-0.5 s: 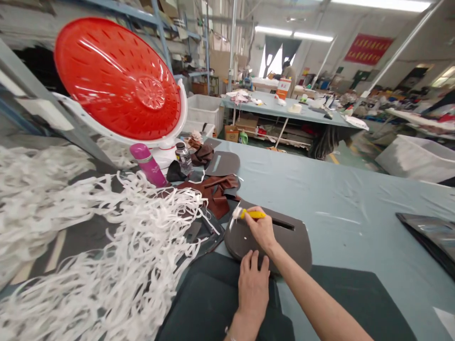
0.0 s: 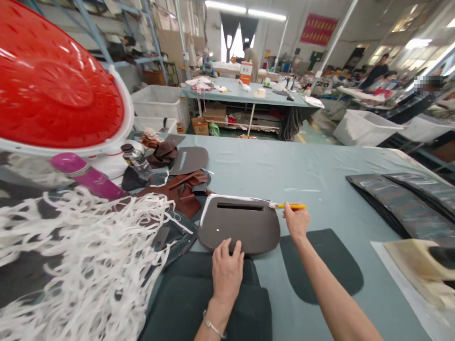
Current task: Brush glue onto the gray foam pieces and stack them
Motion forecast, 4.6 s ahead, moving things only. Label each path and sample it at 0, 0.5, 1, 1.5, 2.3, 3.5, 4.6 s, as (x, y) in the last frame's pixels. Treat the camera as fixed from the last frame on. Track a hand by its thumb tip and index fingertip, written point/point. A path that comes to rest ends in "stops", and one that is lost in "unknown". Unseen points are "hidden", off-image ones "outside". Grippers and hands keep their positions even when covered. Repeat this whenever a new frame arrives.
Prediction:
yellow glue brush: (287, 206) (312, 249) (223, 257) (257, 224) (275, 211) hidden (369, 250)
gray slotted foam piece: (240, 224) (240, 224) (240, 224) (240, 224) (238, 225) (305, 268) (322, 268)
left hand: (238, 254)/(239, 242) (258, 295)/(266, 290) (202, 233)/(203, 226) (230, 235)/(230, 225) (237, 235)/(236, 227) (342, 262)/(326, 237) (303, 268)/(294, 265)
right hand: (284, 203)/(285, 207) (308, 245)/(309, 250) (222, 259)/(222, 258) (256, 225)/(255, 225) (270, 208)/(268, 210) unknown

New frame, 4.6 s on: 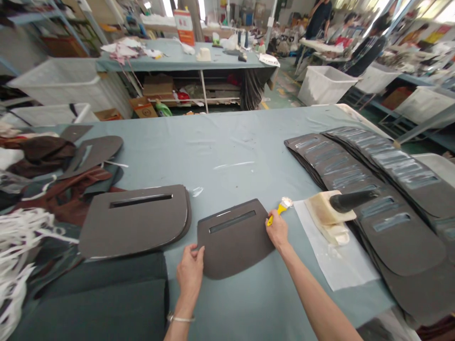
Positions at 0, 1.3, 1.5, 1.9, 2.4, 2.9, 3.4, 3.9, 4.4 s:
yellow glue brush: (278, 212) (286, 213) (287, 213) (289, 209) (258, 228) (263, 235) (293, 227) (235, 215) (22, 240)
gray slotted foam piece: (235, 240) (243, 233) (245, 232) (245, 232) (239, 218) stops
dark green fabric piece: hidden hidden hidden outside outside (222, 267) (251, 254) (230, 255) (230, 255)
left hand: (202, 248)/(197, 246) (211, 235)/(204, 234) (210, 235)/(204, 234) (209, 236)/(205, 234) (147, 323)/(145, 327) (218, 271)/(215, 255) (241, 283)/(245, 264) (159, 264)/(158, 249) (103, 261)/(106, 248)
right hand: (270, 220)/(270, 217) (277, 219)/(279, 216) (277, 219)/(279, 217) (275, 219)/(278, 214) (243, 246)/(247, 240) (254, 251)/(255, 251) (287, 239)/(282, 235) (230, 223)/(233, 211) (18, 235)/(29, 234)

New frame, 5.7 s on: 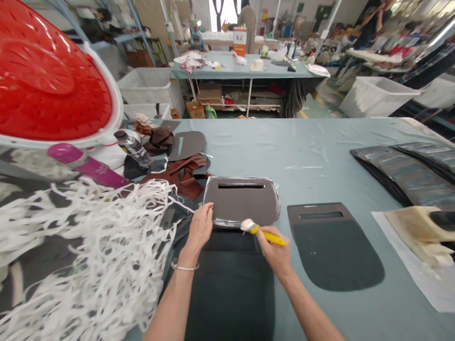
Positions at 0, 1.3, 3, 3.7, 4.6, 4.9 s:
yellow glue brush: (263, 233) (291, 198) hidden (395, 235) (386, 231) (385, 230)
gray slotted foam piece: (242, 202) (239, 202) (401, 284) (349, 260) (346, 258) (346, 258)
left hand: (211, 209)/(215, 203) (245, 209)/(246, 202) (397, 261)/(396, 254) (328, 259)/(315, 260) (315, 255)/(307, 254) (316, 256)/(309, 255)
right hand: (260, 231)/(259, 231) (289, 195)/(286, 191) unknown

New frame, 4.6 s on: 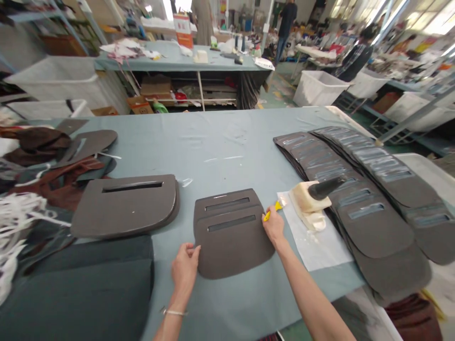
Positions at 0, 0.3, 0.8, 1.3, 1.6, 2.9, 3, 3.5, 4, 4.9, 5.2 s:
yellow glue brush: (274, 209) (273, 209) (274, 207) (275, 205) (270, 202) (251, 192) (232, 203) (218, 207) (265, 188) (106, 187) (30, 206)
gray slotted foam piece: (235, 242) (234, 242) (235, 241) (235, 239) (235, 239) (225, 179) stops
dark green fabric piece: hidden hidden (65, 317) (65, 317) (65, 317) (76, 312) (77, 311) (182, 236) (228, 206) stops
left hand: (198, 247)/(193, 247) (198, 247)/(193, 247) (197, 246)/(194, 246) (191, 240)/(190, 239) (200, 230)/(192, 227) unknown
right hand: (265, 215)/(268, 212) (266, 216)/(267, 213) (266, 214)/(267, 212) (263, 211)/(267, 209) (257, 212)/(263, 206) (237, 200)/(240, 196) (219, 215)/(222, 212) (210, 217)/(210, 219) (257, 194)/(258, 192) (98, 190)/(108, 187) (28, 202)/(33, 203)

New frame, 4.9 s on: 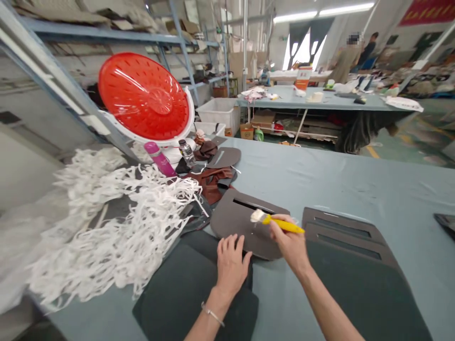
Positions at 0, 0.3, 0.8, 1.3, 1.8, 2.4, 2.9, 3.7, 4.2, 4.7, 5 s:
yellow glue brush: (276, 222) (217, 205) (287, 209) (287, 265) (291, 276) (272, 214) (302, 225) (314, 248) outside outside outside
gray slotted foam piece: (249, 225) (249, 225) (249, 225) (249, 225) (249, 225) (249, 225) (247, 222) (278, 252) outside (359, 301) (357, 296)
left hand: (247, 251)/(244, 236) (242, 248)/(239, 235) (241, 245)/(239, 233) (236, 241)/(238, 232) (222, 224)/(226, 216) (229, 227)/(229, 215) (234, 227)/(234, 217) (281, 247)/(282, 243) (335, 305)/(324, 286) (330, 279)/(317, 268) (323, 272)/(312, 262)
right hand: (274, 224)/(272, 220) (218, 202)/(217, 203) (283, 203)/(285, 208) (280, 258)/(278, 265) (281, 263)/(281, 266) (267, 211)/(266, 213) (296, 224)/(296, 222) (309, 241)/(304, 242) outside outside/(453, 332) (435, 321)/(434, 316)

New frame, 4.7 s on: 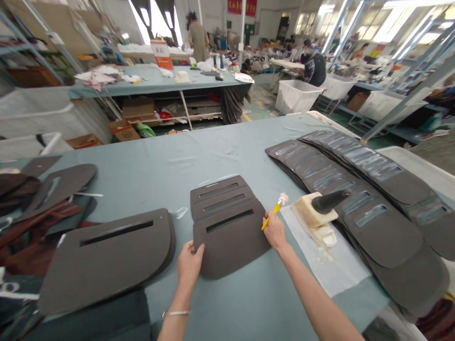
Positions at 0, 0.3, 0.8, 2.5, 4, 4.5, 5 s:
yellow glue brush: (274, 211) (270, 208) (268, 207) (236, 249) (376, 266) (365, 257) (331, 266)
gray slotted foam piece: (231, 239) (232, 235) (233, 234) (230, 224) stops
dark green fabric piece: hidden hidden outside outside (237, 262) (245, 250) (245, 250)
left hand: (203, 244)/(198, 241) (202, 241)/(195, 239) (202, 241)/(194, 239) outside (221, 296)/(220, 289) unknown
right hand: (266, 219)/(266, 218) (264, 216)/(263, 214) (262, 215)/(262, 213) (223, 269)/(228, 260) (367, 260)/(362, 257) (364, 255)/(356, 253) (319, 262)/(319, 261)

